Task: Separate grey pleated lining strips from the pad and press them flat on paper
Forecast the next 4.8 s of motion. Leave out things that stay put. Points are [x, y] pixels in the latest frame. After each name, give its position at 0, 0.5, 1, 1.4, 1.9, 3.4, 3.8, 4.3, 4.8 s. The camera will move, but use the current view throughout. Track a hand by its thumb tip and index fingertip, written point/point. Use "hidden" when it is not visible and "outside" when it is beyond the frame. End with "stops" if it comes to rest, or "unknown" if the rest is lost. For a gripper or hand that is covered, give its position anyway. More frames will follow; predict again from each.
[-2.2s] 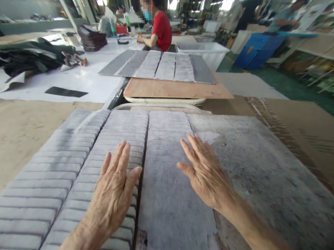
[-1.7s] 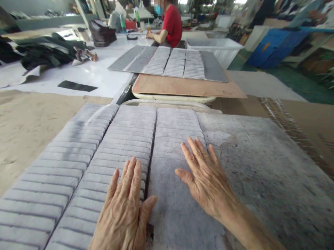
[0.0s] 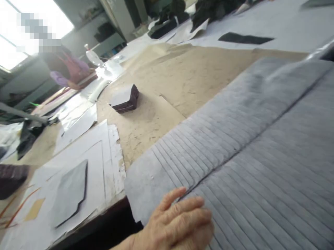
stack of grey lining pieces: [70, 194] [70, 194] [70, 194] [78, 191] [78, 191] [69, 192] [69, 193] [66, 195] [65, 194]
left hand: [201, 235]/[211, 228] [70, 205]/[68, 197] [54, 227]/[57, 218] [64, 185]/[59, 187] [65, 186]/[60, 188] [58, 173]/[69, 173] [49, 182]/[56, 174] [52, 185]/[52, 179] [49, 185]/[51, 179]

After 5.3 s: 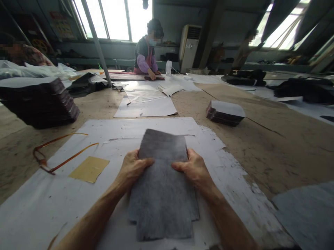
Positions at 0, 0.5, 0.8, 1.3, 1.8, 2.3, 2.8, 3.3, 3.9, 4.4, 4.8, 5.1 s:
left hand: [154, 158]/[151, 156] [158, 165]/[151, 148] [150, 156]/[148, 146] [151, 158]/[148, 147] [150, 157]/[140, 144] [150, 157]/[142, 147] [150, 158]/[143, 149] [150, 158]/[143, 149] [150, 157]/[143, 148] [150, 157]/[144, 148] [148, 157]/[143, 146] [143, 156]/[143, 152]
right hand: [173, 162]/[177, 150] [161, 167]/[165, 152] [178, 151]/[179, 144] [175, 153]/[177, 148] [177, 150]/[181, 154] [179, 150]/[181, 154] [181, 149]/[182, 149] [180, 152]/[181, 150] [181, 149]/[183, 156] [182, 151]/[184, 154] [182, 150]/[180, 152] [181, 153]/[179, 155]

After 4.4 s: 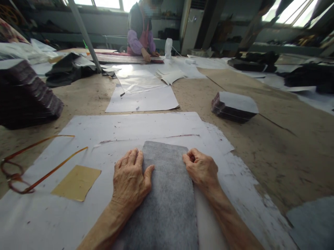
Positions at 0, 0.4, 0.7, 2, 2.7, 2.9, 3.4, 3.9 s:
stack of grey lining pieces: [166, 194] [165, 196] [164, 197] [162, 201] [160, 203] [160, 200] [159, 205] [160, 206]
left hand: [149, 164]/[142, 152] [148, 164]/[141, 150] [142, 164]/[141, 158] [152, 165]/[155, 155] [152, 165]/[150, 155] [152, 164]/[147, 157] [140, 162]/[137, 171] [140, 161]/[139, 169]
right hand: [187, 155]/[189, 159] [187, 155]/[185, 157] [185, 158]/[183, 160] [183, 165]/[186, 162] [181, 171]/[187, 170] [182, 172]/[188, 176] [187, 169]/[194, 185] [187, 170]/[192, 182]

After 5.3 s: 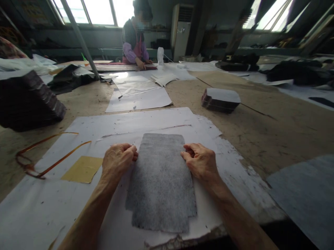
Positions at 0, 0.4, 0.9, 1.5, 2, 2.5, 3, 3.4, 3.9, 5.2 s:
stack of grey lining pieces: [162, 182] [163, 182] [163, 182] [163, 181] [163, 183] [162, 183] [163, 185] [164, 183] [164, 179] [168, 174]
left hand: [136, 147]/[137, 152] [146, 156]/[147, 148] [145, 157]/[142, 153] [142, 153]/[136, 159] [141, 154]/[138, 159] [142, 154]/[138, 156] [157, 159]/[155, 140] [172, 179]/[167, 152] [171, 179]/[167, 152] [155, 158]/[155, 143]
right hand: [184, 152]/[182, 147] [183, 156]/[183, 150] [182, 158]/[187, 156] [185, 154]/[190, 162] [186, 157]/[188, 162] [185, 157]/[188, 162] [177, 157]/[178, 141] [173, 158]/[178, 143] [178, 142]/[180, 148] [181, 152]/[179, 145]

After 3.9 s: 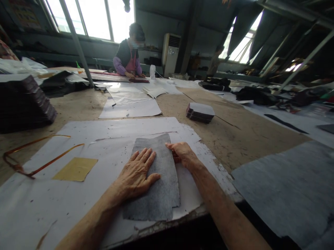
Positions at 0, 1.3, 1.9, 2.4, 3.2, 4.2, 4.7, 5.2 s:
stack of grey lining pieces: [153, 176] [156, 170] [156, 168] [157, 168] [154, 176] stops
left hand: [159, 175]/[156, 153] [146, 155]/[147, 145] [146, 154]/[145, 146] [147, 154]/[146, 145] [140, 158]/[141, 150] [139, 158]/[138, 150] [135, 153]/[135, 149] [135, 153]/[134, 149]
right hand: [166, 144]/[167, 149] [167, 150]/[166, 146] [172, 148]/[170, 145] [171, 145]/[170, 148] [169, 158]/[170, 149] [171, 154]/[171, 155] stops

